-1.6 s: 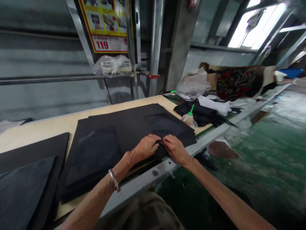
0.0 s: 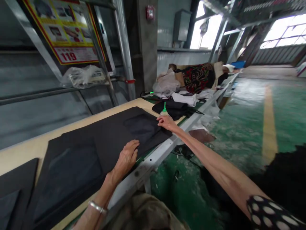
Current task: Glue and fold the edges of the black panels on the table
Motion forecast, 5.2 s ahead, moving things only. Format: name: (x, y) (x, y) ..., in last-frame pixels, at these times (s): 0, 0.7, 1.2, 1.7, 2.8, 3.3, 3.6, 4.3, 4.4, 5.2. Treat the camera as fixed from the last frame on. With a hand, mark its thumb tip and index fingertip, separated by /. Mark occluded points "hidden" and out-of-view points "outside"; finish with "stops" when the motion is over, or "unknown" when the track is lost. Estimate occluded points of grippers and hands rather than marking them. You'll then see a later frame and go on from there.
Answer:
left hand: (136, 149)/(140, 145) (137, 150)/(142, 144) (137, 150)/(142, 144) (138, 151)/(142, 144) (129, 145)/(138, 139) (130, 145)/(138, 141) (131, 146)/(139, 142) (132, 139)/(137, 137) (136, 133)/(140, 131) (147, 119)/(142, 116)
right hand: (158, 124)/(157, 121) (158, 124)/(156, 120) (159, 125)/(158, 120) (160, 131)/(157, 126) (149, 139)/(147, 133) (149, 139)/(147, 134) (150, 139)/(147, 134) (139, 139)/(140, 130) stops

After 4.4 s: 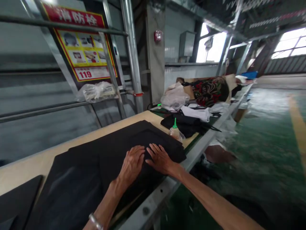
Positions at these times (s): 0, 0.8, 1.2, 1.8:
left hand: (144, 155)/(148, 152) (155, 136)/(150, 131) (152, 135)/(147, 130) (140, 143)/(134, 138)

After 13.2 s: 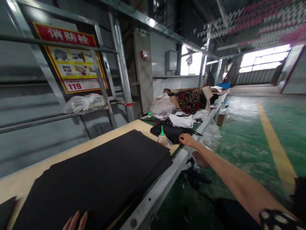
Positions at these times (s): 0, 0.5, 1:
black fabric piece: (172, 132) (180, 134) (158, 163)
right hand: (180, 140)/(179, 139) (197, 140)/(196, 140) (151, 140)/(151, 140)

